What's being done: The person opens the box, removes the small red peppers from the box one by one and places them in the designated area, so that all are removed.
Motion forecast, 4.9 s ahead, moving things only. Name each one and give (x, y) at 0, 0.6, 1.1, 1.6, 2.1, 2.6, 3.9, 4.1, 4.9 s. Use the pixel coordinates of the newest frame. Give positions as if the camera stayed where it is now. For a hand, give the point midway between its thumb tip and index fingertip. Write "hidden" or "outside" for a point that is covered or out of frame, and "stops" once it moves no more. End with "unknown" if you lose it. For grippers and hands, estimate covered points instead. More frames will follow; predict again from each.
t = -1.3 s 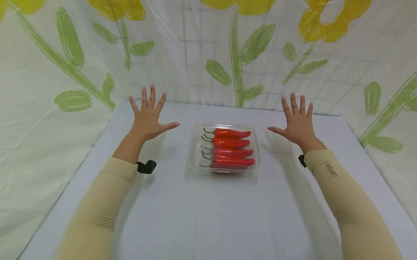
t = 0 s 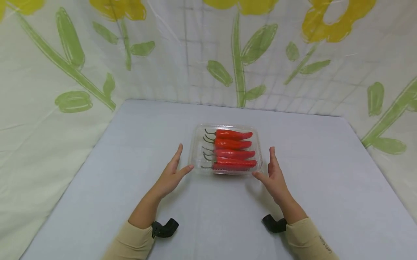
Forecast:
left hand: (185, 154) (192, 161) (192, 160) (190, 160) (190, 160) (190, 161) (190, 148) (190, 137) (193, 118)
right hand: (260, 158) (253, 161) (254, 162) (255, 163) (256, 163) (257, 164) (261, 154) (262, 145) (255, 122)

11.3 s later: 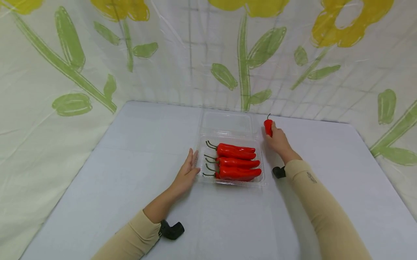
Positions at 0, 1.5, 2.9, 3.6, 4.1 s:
right hand: (269, 128) (265, 128) (241, 141) (231, 150) (225, 153)

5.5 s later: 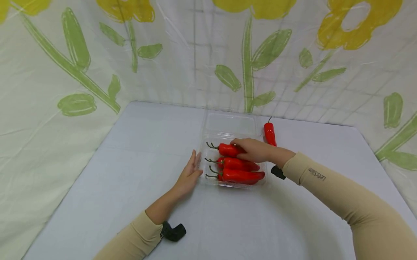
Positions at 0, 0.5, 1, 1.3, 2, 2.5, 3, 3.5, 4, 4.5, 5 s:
red chili pepper: (235, 151) (238, 144) (245, 143) (254, 140) (266, 140) (277, 136) (285, 135) (290, 135) (289, 136) (287, 136) (285, 135)
right hand: (231, 153) (233, 144) (243, 144) (252, 142) (265, 142) (276, 136) (286, 133) (291, 134) (289, 135) (287, 137) (285, 139)

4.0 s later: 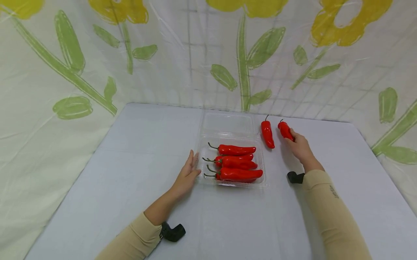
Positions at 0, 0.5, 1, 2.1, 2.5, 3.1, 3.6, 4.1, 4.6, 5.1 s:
right hand: (286, 133) (284, 135) (283, 136) (281, 134) (277, 136) (265, 139) (253, 146) (241, 155) (234, 163) (231, 165)

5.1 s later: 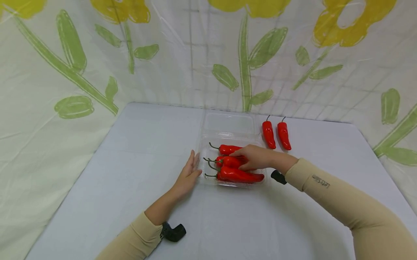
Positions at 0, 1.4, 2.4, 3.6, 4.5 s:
red chili pepper: (239, 162) (240, 157) (253, 142) (278, 137) (301, 135)
right hand: (232, 166) (232, 159) (251, 143) (277, 139) (301, 137)

